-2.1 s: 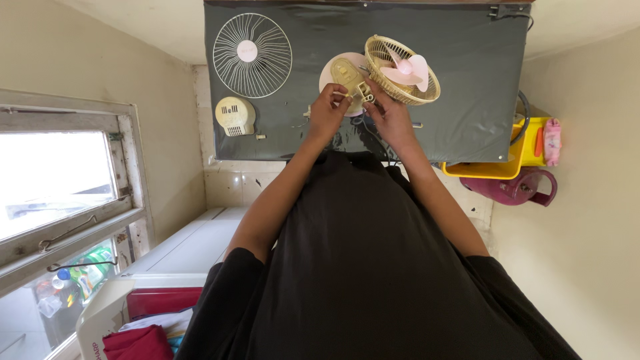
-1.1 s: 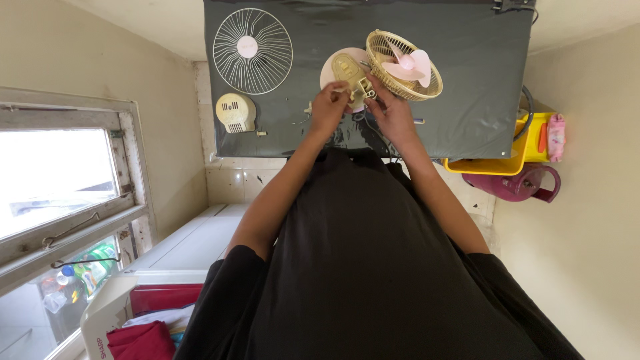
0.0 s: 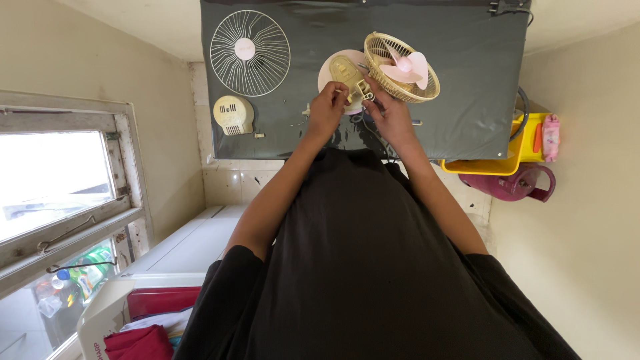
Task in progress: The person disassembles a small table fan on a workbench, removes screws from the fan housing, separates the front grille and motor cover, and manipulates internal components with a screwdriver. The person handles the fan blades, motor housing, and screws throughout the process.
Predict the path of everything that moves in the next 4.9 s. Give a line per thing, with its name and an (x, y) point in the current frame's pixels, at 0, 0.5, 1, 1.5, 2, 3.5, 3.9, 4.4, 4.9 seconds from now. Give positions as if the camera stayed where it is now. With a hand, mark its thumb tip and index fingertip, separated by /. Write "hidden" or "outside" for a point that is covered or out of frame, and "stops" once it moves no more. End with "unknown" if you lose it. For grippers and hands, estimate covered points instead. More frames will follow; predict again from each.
left hand: (347, 92)/(345, 89) (351, 103)/(350, 92) (348, 98)/(343, 88) (352, 104)/(346, 92) (348, 95)/(342, 88) (352, 102)/(348, 91) (346, 93)/(344, 86) (350, 101)/(345, 89) (345, 93)/(340, 85)

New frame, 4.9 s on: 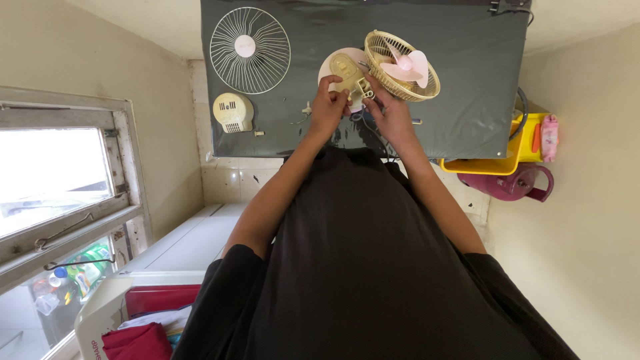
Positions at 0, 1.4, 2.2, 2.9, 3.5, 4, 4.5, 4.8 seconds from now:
left hand: (345, 93)/(341, 85) (352, 99)/(345, 90) (352, 102)/(351, 92) (349, 95)/(345, 86) (354, 101)/(350, 90) (354, 105)/(345, 92) (352, 101)/(349, 94) (351, 98)/(349, 91)
right hand: (365, 102)/(368, 76) (364, 102)/(367, 75) (368, 103)/(369, 89) stops

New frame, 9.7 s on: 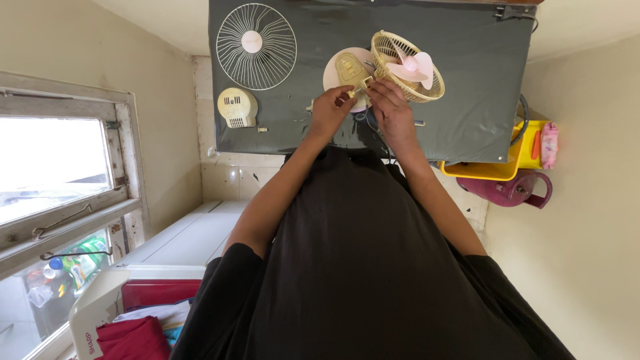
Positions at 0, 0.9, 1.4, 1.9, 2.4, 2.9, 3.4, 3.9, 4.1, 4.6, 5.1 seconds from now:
cream knob bolt: (352, 93) (351, 93) (350, 93) (344, 94) (323, 97) (285, 106) (265, 107) stops
left hand: (354, 101)/(351, 88) (354, 100)/(350, 91) (350, 98)/(350, 89) (339, 98)/(340, 86) (318, 102)/(317, 88) (273, 118)/(271, 99) (248, 111)/(246, 101) (246, 103)/(243, 102) (245, 101)/(243, 100) (253, 110)/(249, 92) (293, 111)/(288, 92)
right hand: (372, 103)/(367, 88) (373, 103)/(367, 89) (370, 103)/(368, 87) (361, 106)/(361, 91) (333, 108)/(334, 103) (289, 111)/(289, 106) (266, 110)/(265, 106) (261, 105)/(260, 102) (261, 105)/(260, 101) (266, 106)/(263, 94) (298, 107)/(297, 93)

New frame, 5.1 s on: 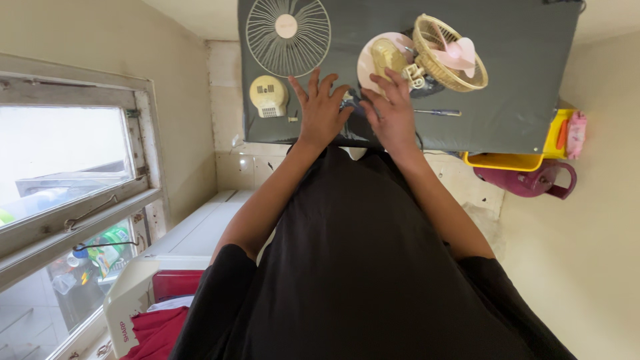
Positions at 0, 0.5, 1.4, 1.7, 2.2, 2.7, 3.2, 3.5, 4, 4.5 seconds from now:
fan stand with round pink base: (388, 63) (388, 63) (383, 59) (383, 57) (381, 57) (380, 62) (375, 58) (373, 60) (379, 65) (384, 62)
fan head with cream grille and pink blades: (449, 55) (441, 56) (431, 60) (432, 60) (430, 59) (432, 59) (448, 57) (457, 61) (474, 54) (477, 53)
left hand: (350, 109)/(347, 89) (401, 106)/(399, 77) (453, 90)/(459, 57) (451, 88)/(457, 58) (437, 96)/(444, 51) (433, 97)/(420, 66) (430, 85)/(437, 59) (435, 83)/(449, 58) (432, 76)/(445, 59) (436, 77)/(445, 56)
right hand: (362, 105)/(364, 92) (441, 95)/(449, 79) (508, 78)/(507, 68) (486, 104)/(503, 85) (486, 93)/(492, 85) (485, 92)/(489, 84) (505, 83)/(510, 77) (525, 75)/(525, 69) (525, 85)/(521, 79) (522, 84)/(519, 74)

